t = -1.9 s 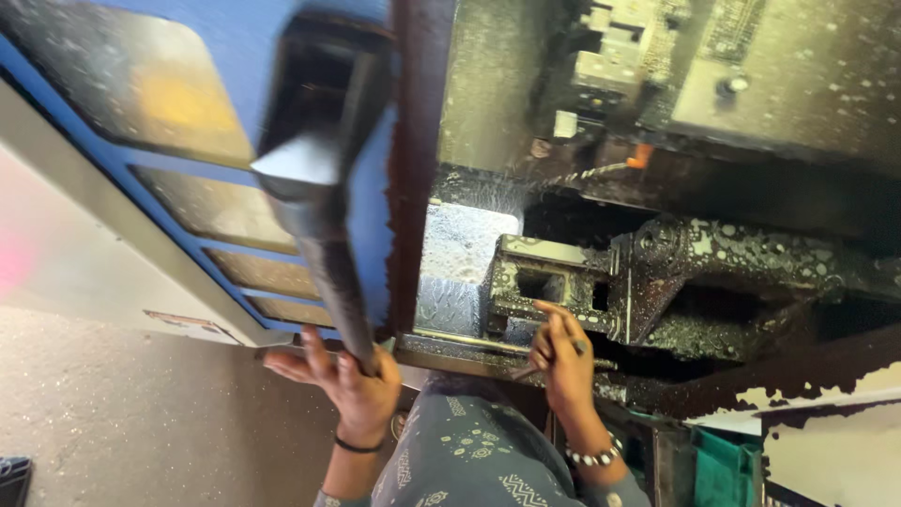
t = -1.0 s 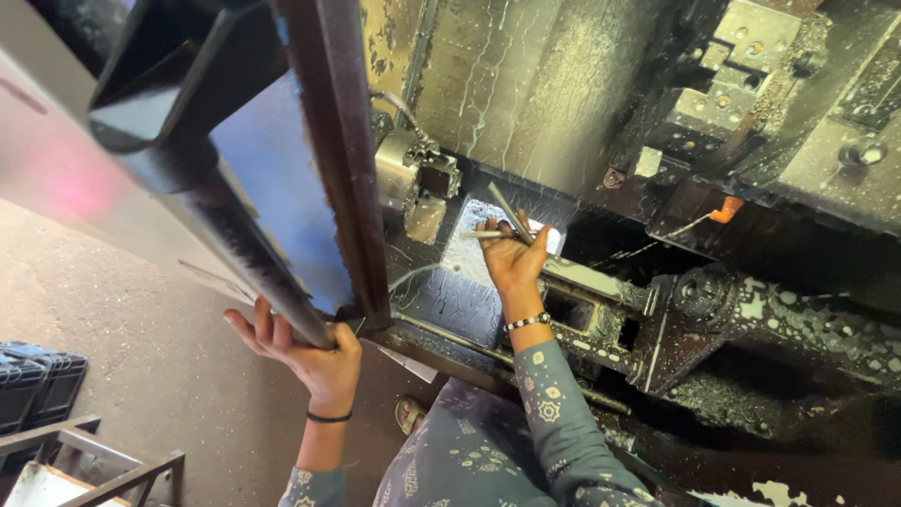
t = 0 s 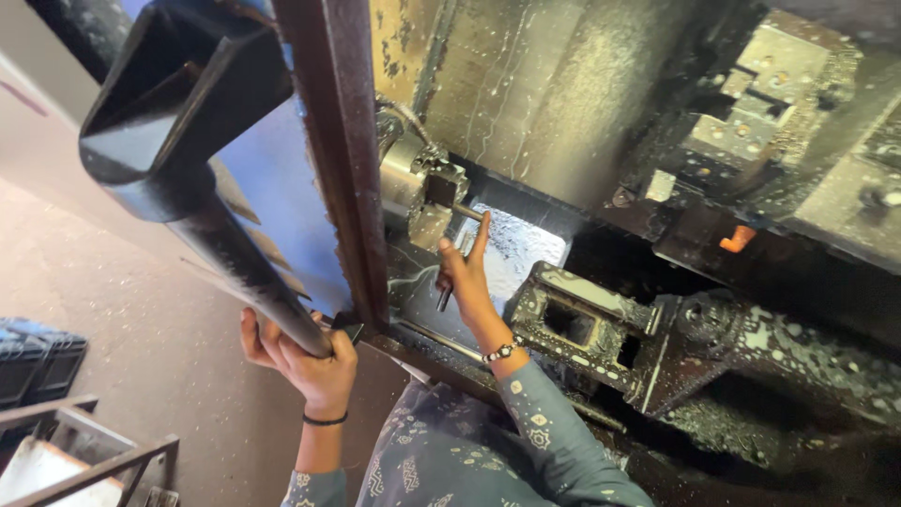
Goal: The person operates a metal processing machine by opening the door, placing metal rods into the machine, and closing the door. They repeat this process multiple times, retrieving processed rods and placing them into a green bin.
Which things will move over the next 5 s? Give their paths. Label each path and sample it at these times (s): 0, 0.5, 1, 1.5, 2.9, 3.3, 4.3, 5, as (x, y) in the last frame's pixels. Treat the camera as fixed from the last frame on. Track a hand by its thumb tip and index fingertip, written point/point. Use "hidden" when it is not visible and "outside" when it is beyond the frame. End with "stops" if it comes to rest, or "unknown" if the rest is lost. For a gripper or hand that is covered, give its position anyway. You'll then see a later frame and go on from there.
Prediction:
blue sliding machine door with windows: (268, 197) (269, 207) (318, 243) (365, 387) hidden outside outside outside
metal rod: (446, 289) (505, 327) outside hidden outside outside hidden hidden
left hand: (321, 327)/(309, 317) (320, 329)/(309, 319) (347, 300)/(312, 271) (385, 341)/(393, 329) (618, 478)/(622, 474) (548, 500)/(558, 481) outside outside
right hand: (445, 245)/(488, 218) (503, 267)/(506, 248) outside outside outside outside outside outside

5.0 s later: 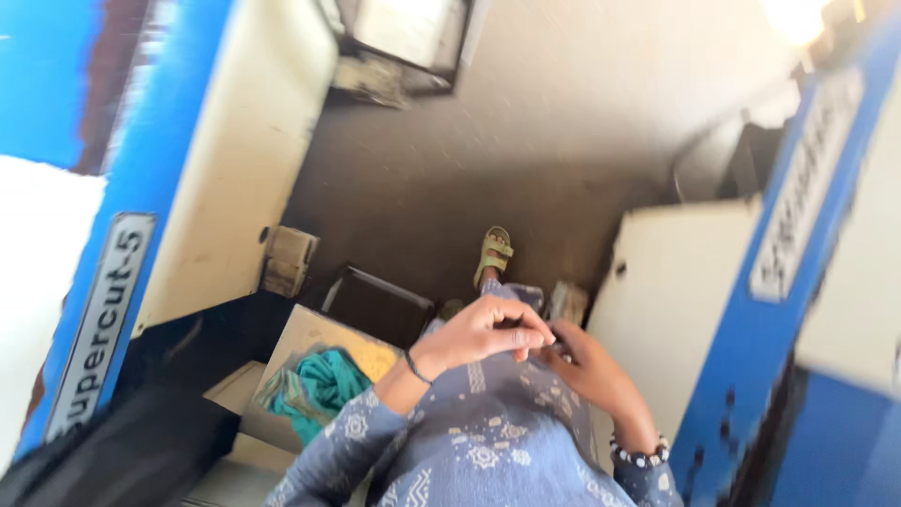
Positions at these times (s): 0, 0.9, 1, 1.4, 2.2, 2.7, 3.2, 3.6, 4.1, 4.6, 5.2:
metal rod: (558, 345) outside outside outside outside outside outside outside outside outside outside
left hand: (538, 338)/(547, 342) outside outside outside outside outside outside outside outside outside outside
right hand: (540, 352)/(538, 337) (455, 33)/(444, 39) (446, 26)/(432, 31) outside outside outside outside outside outside outside outside

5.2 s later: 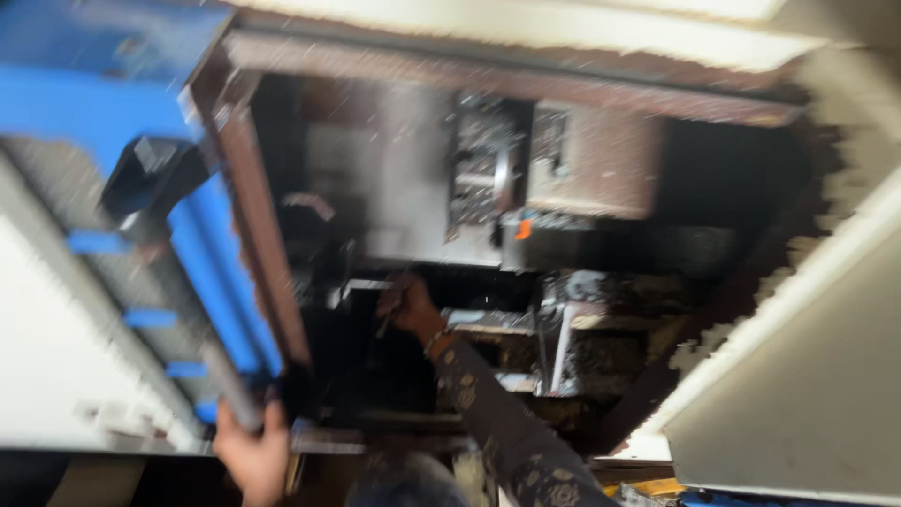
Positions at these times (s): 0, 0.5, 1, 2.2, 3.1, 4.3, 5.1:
blue sliding machine door with windows: (155, 246) (194, 292) (190, 282) hidden (204, 303) (284, 332) (369, 326)
metal rod: (386, 318) (387, 321) (359, 326) (375, 356) outside outside outside
right hand: (399, 275)/(403, 288) (396, 275)/(401, 284) (365, 274)/(364, 285) (356, 304)/(381, 283) outside outside outside

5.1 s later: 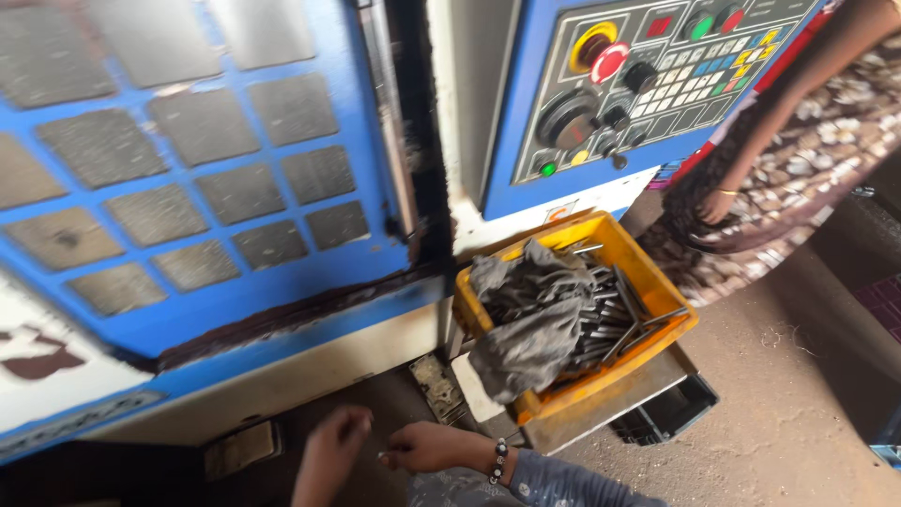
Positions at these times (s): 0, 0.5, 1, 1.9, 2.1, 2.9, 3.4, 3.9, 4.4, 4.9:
metal rod: (394, 452) outside outside outside outside outside outside outside outside outside
left hand: (361, 420)/(363, 412) outside unknown
right hand: (381, 460)/(392, 465) outside outside outside outside outside outside outside outside outside

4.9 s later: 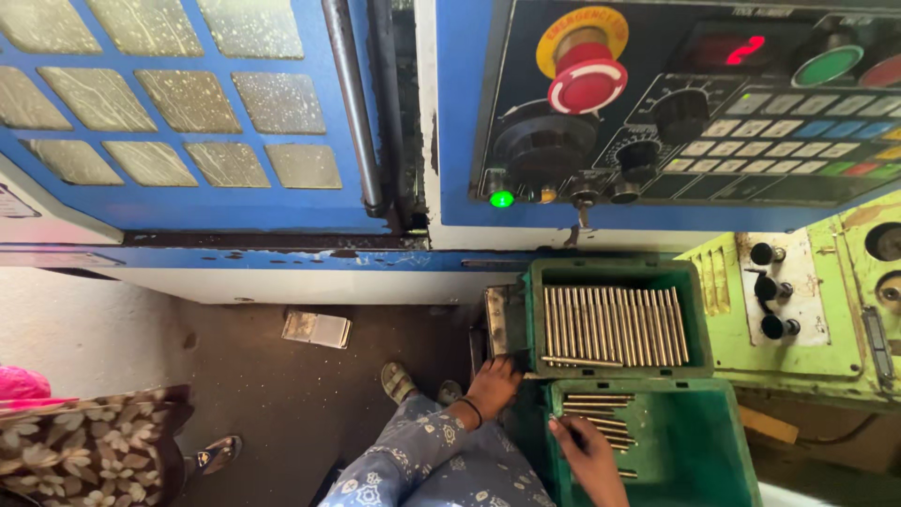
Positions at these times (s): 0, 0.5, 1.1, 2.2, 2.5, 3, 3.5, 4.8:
metal rod: (581, 362) (581, 362) (581, 362) (581, 362) (581, 362) (581, 362) (581, 362) (565, 375)
metal rod: (569, 431) (555, 419) (547, 430) (497, 384) (484, 403) (491, 415) (606, 337) hidden
slotted metal gauge block: hidden hidden hidden (474, 387) (471, 402) (468, 404) (424, 410) (448, 403)
left hand: (513, 397)/(519, 376) (518, 408)/(521, 401) (522, 398)/(527, 388) (474, 378)/(488, 373) (468, 387)/(485, 385) (474, 403)/(481, 401) (434, 395)/(437, 398) (465, 431)/(465, 384)
right hand: (553, 426)/(554, 429) (541, 418)/(542, 420) (531, 426)/(532, 427) (501, 394)/(501, 385) (491, 412)/(495, 402) (491, 422)/(496, 418) (606, 348)/(606, 337) (567, 384)/(567, 368)

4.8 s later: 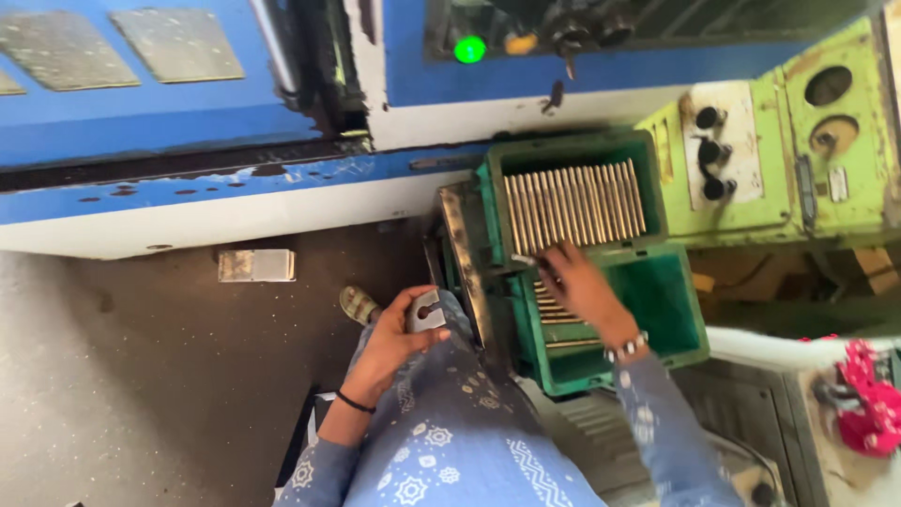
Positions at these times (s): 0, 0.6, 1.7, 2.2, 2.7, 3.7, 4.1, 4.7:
metal rod: (538, 265) (472, 328) (520, 336) (602, 169) (604, 210) hidden hidden hidden
slotted metal gauge block: (425, 313) (444, 326) (477, 330) (477, 323) (481, 306) hidden hidden hidden
left hand: (448, 337)/(439, 291) (458, 360)/(461, 299) (488, 367)/(500, 311) (490, 356)/(495, 306) (481, 320)/(487, 299) (465, 274)/(467, 257) (332, 109)/(247, 56) (315, 78)/(265, 1)
right hand: (541, 274)/(539, 258) (476, 335)/(473, 326) (496, 339)/(486, 328) (602, 182)/(603, 160) (603, 212)/(603, 198) (559, 325)/(552, 300) (549, 326)/(550, 325) (505, 302)/(506, 294)

